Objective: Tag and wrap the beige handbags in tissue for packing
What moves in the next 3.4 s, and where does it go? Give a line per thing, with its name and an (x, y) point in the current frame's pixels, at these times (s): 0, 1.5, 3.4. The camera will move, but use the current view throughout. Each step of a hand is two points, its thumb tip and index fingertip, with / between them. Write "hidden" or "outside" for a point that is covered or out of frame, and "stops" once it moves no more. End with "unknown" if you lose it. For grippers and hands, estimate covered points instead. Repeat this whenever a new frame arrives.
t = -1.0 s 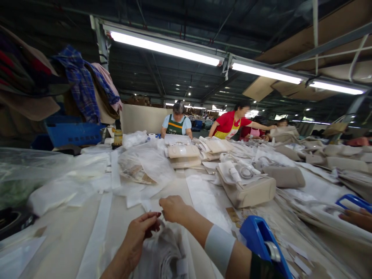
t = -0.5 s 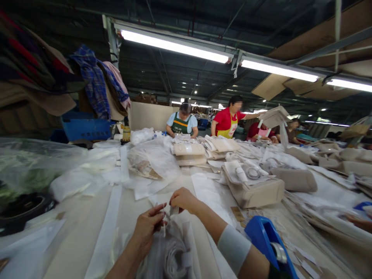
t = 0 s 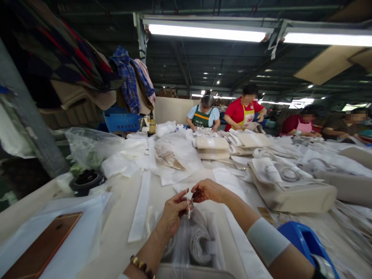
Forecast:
beige handbag with wrapped straps: (192, 254) (192, 254) outside
left hand: (192, 202)/(189, 190) (185, 201)/(186, 208) (188, 205)/(193, 199)
right hand: (189, 187)/(191, 194) (188, 193)/(187, 193) (197, 196)/(200, 200)

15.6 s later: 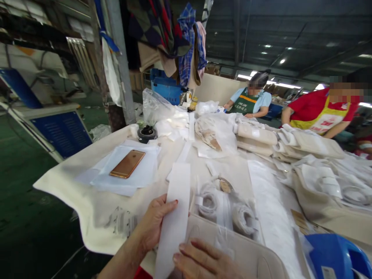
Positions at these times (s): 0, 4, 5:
beige handbag with wrapped straps: (230, 248) (210, 228) (208, 222)
white wrapping strip: (175, 217) (181, 238) (193, 206)
left hand: (181, 201)/(181, 202) (203, 199)/(205, 199) (192, 223)/(191, 221)
right hand: (182, 258)/(174, 251) (193, 197)/(192, 188) (193, 192)/(196, 197)

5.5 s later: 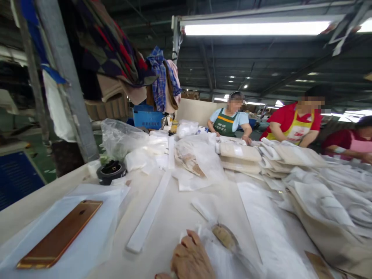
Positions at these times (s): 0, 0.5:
beige handbag with wrapped straps: (224, 267) outside

